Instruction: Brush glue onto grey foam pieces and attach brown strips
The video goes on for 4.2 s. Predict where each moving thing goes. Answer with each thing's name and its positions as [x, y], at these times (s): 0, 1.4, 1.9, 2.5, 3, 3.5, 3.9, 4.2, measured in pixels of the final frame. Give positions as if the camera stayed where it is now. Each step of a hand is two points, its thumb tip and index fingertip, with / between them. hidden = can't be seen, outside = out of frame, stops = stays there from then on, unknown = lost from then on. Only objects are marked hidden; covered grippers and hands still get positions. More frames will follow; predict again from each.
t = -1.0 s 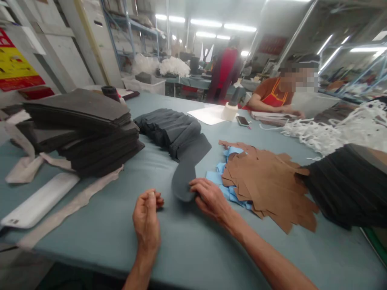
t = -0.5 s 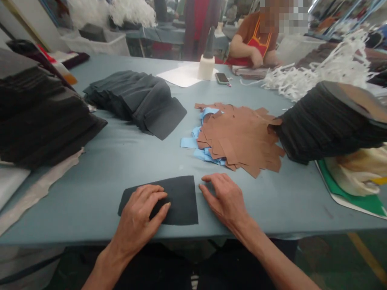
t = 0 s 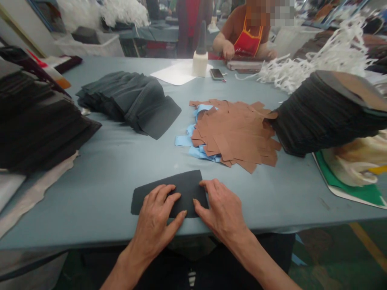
dark grey-green fabric piece: [173, 194] [170, 203] stops
small stack of grey foam pieces: [12, 79] outside outside [58, 145] [97, 186] [93, 186] [98, 187] [97, 186]
left hand: [180, 208]/[179, 197] outside/[3, 109] outside [63, 167]/[82, 161] [90, 197]/[99, 197] [87, 200]/[96, 195] [86, 200]/[98, 194] [85, 202]/[82, 198]

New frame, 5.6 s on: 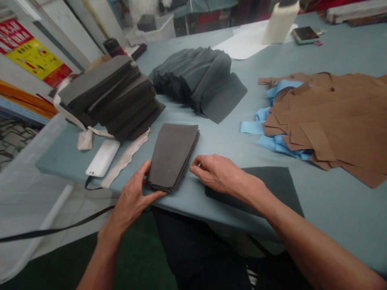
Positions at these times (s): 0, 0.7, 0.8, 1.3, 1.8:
left hand: [165, 188]/[149, 160] [167, 191]/[152, 152] [168, 191]/[154, 151] [169, 189]/[160, 149] [168, 194]/[151, 150]
right hand: [193, 167]/[197, 175] [172, 121]/[186, 124] [167, 123]/[182, 126] [167, 132]/[180, 131] [186, 113]/[200, 122]

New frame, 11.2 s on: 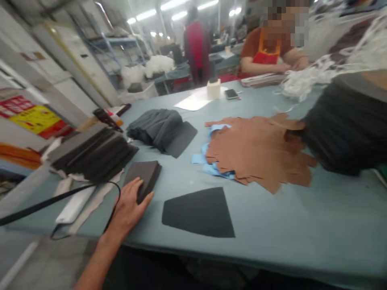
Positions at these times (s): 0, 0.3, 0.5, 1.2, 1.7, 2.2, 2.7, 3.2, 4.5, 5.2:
yellow-handled glue brush: hidden [287, 186] [196, 181] [165, 164] [160, 155] [159, 153] [158, 155] [159, 154] [161, 152] [157, 155]
left hand: [152, 192]/[147, 180] [144, 190]/[145, 183] [137, 189]/[144, 183] [131, 190]/[142, 185] [127, 188]/[139, 183] stops

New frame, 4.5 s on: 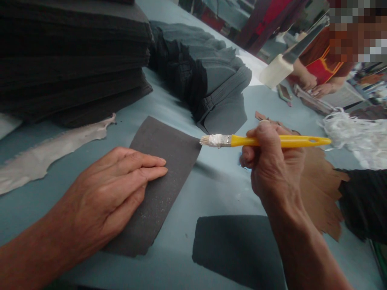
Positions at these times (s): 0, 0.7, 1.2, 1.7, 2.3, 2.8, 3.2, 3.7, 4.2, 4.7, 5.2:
yellow-handled glue brush: [263, 141] [262, 145] [261, 170] [252, 212] outside outside [277, 229] outside outside [262, 180] [196, 123]
left hand: [142, 182]/[170, 175] [144, 183]/[168, 177] [146, 182]/[169, 177] [144, 182]/[170, 176] [146, 184]/[168, 177] [144, 184]/[168, 176] [146, 184]/[169, 176] [145, 185]/[167, 176] [150, 190]/[168, 174] [200, 211]/[182, 172] [191, 208]/[175, 175]
right hand: [258, 117]/[248, 138] [249, 120]/[243, 144] [240, 144]/[238, 168] [225, 176]/[229, 203] [204, 256]/outside outside [249, 188]/[244, 217] [212, 260]/outside [297, 267]/[264, 276] unknown

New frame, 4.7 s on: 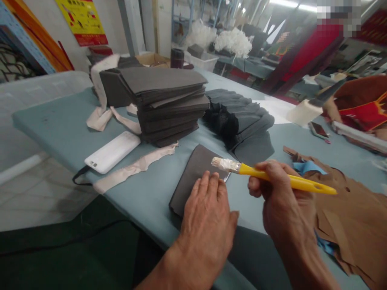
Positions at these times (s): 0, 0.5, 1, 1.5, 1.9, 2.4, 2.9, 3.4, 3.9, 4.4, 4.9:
yellow-handled glue brush: [272, 176] [235, 149] [231, 144] [229, 148] [224, 163] [216, 184] [211, 204] [213, 209] [211, 210] [244, 212] outside
left hand: [235, 209]/[222, 180] [227, 207]/[216, 182] [224, 205]/[216, 182] [227, 205]/[217, 181] [227, 206]/[218, 182] [230, 201]/[229, 183] stops
right hand: [265, 156]/[255, 168] [230, 135]/[227, 146] [225, 133]/[222, 142] [221, 137]/[219, 147] [214, 150]/[214, 162] [204, 169]/[209, 188] [197, 187]/[205, 216] [199, 191]/[207, 217] [198, 196]/[207, 220] [241, 190]/[236, 211] outside

